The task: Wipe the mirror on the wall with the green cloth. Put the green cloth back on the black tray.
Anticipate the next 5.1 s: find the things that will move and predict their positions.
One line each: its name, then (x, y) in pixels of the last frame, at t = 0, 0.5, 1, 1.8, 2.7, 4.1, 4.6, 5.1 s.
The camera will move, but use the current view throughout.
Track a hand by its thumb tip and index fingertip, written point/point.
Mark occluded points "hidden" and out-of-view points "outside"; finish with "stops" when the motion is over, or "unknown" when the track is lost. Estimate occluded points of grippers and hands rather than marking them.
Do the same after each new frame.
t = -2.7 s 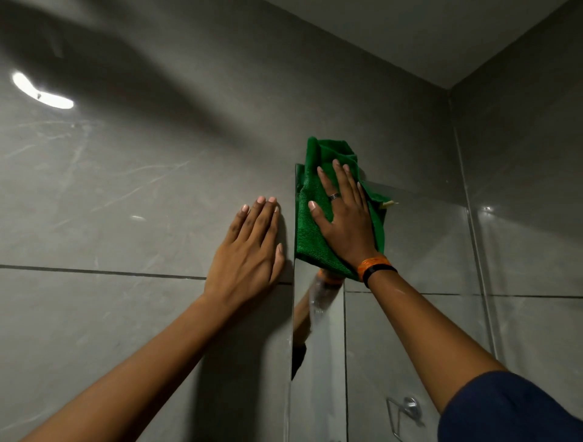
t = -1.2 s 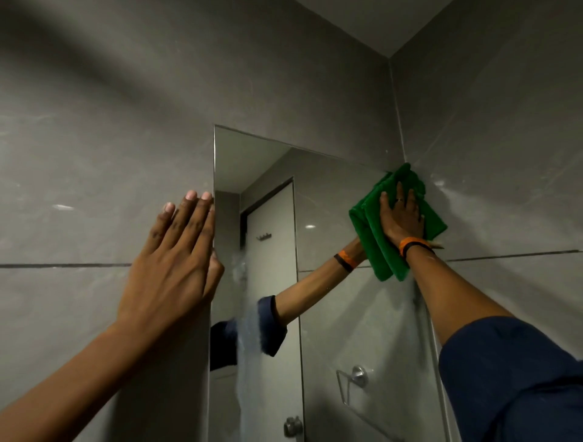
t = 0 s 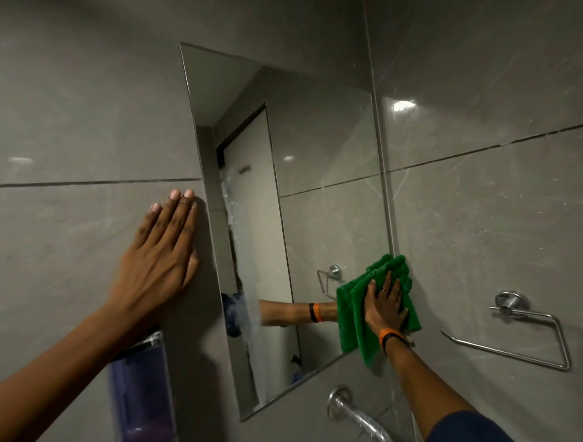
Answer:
green cloth: (383, 304) (379, 336) (355, 351) (267, 366) (234, 189) outside outside outside
left hand: (197, 248)/(188, 202) (200, 248)/(191, 202) (199, 248)/(189, 201) (198, 248)/(189, 201) (133, 215)/(122, 163) outside outside unknown
right hand: (372, 284)/(391, 275) (369, 317)/(389, 308) (339, 341)/(357, 325) (241, 363)/(268, 328) (199, 161)/(235, 139) outside outside unknown

